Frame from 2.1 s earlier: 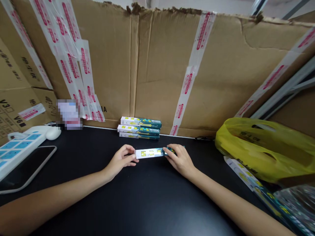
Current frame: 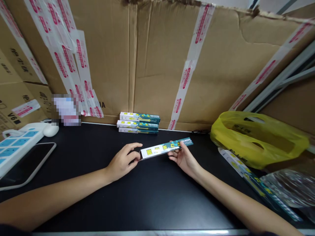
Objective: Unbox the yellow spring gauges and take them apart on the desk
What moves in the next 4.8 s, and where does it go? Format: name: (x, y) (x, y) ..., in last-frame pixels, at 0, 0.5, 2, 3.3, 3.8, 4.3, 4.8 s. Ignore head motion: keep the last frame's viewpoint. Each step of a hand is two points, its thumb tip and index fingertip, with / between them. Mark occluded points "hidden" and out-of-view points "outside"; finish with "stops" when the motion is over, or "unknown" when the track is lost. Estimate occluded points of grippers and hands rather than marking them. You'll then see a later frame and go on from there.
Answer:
white and teal gauge box: (166, 147) (167, 145) (165, 132) (166, 139) (196, 128) (183, 135) (187, 138)
left hand: (138, 159)/(139, 160) (136, 156)/(143, 146) (144, 162)/(145, 158) (133, 144)/(128, 139) (129, 140)/(125, 134) stops
right hand: (179, 141)/(172, 144) (180, 141)/(172, 147) (179, 122)/(180, 125) (187, 135)/(183, 134) (215, 124)/(222, 126) (195, 139)/(197, 136) (180, 143)/(180, 141)

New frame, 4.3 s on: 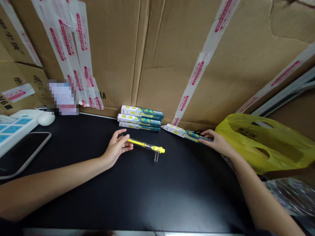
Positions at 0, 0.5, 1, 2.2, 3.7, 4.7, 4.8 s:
white and teal gauge box: (188, 134) (196, 139) stops
yellow spring gauge: (143, 144) (143, 145) (149, 149) (145, 150) (142, 153) stops
small yellow nut: (163, 151) (164, 151) (171, 155) (166, 153) (161, 153) stops
metal wire hanging loop: (157, 157) (156, 156) (157, 153) (152, 153) (148, 153) stops
yellow gauge end cap: (157, 149) (158, 149) (164, 153) (158, 153) (156, 153) stops
left hand: (130, 136)/(127, 131) (130, 137)/(127, 131) (136, 141)/(134, 134) (140, 158)/(153, 158) (140, 156)/(143, 151) stops
right hand: (198, 140)/(200, 136) (183, 143)/(183, 141) (162, 155)/(160, 151) (158, 149)/(161, 156) (162, 150)/(163, 159) (161, 153)/(162, 157) (161, 154)/(162, 155)

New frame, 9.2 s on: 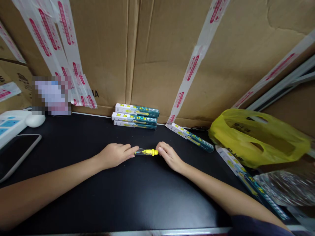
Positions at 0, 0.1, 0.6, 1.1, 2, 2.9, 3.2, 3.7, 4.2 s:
right hand: (158, 148)/(158, 155) (156, 150)/(158, 158) (157, 149)/(157, 156) (157, 150)/(157, 154) (155, 152)/(156, 154) (157, 149)/(157, 156) (154, 153)/(155, 155) (156, 152)/(156, 150) (158, 150)/(156, 149)

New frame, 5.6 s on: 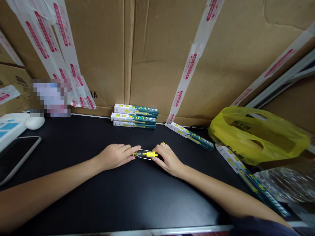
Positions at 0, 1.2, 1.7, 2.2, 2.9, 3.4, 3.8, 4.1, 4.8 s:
yellow spring gauge: (135, 153) (134, 151) (131, 155) (128, 157) (127, 157) (130, 162) (129, 165) stops
metal wire hanging loop: (145, 155) (145, 153) (149, 156) (146, 159) (146, 160) (149, 171) (149, 172) (149, 173) (146, 161)
yellow gauge end cap: (151, 155) (150, 146) (148, 150) (146, 153) (144, 153) (148, 163) (147, 165) (146, 165) (145, 169)
left hand: (134, 157)/(140, 147) (132, 153)/(140, 146) (135, 157)/(144, 148) (136, 158)/(143, 150) (137, 158)/(142, 149) (143, 166)/(142, 160) (143, 169)/(142, 163) (143, 169)/(140, 164) (140, 170)/(137, 166)
right hand: (152, 158)/(153, 156) (149, 157)/(146, 155) (149, 158)/(151, 161) (147, 163)/(146, 163) (149, 164)/(149, 166) (151, 164)/(146, 162) (150, 166)/(144, 163) (151, 164)/(142, 163) (149, 158)/(144, 157)

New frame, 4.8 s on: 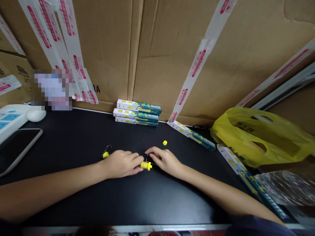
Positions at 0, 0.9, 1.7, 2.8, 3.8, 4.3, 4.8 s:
yellow spring gauge: (128, 161) (130, 160) (131, 155) (133, 150) stops
metal wire hanging loop: (147, 158) (140, 144) (130, 136) stops
yellow gauge end cap: (146, 166) (149, 163) (149, 156) (152, 149) (156, 146) (166, 136) (166, 136)
left hand: (141, 167)/(139, 162) (140, 164)/(144, 159) (136, 158)/(136, 157) (137, 153)/(138, 148) stops
right hand: (151, 156)/(145, 155) (148, 151)/(141, 148) (163, 142)/(160, 141) (153, 153)/(153, 149) (157, 146)/(157, 143) (166, 137)/(165, 134) (164, 138)/(163, 135)

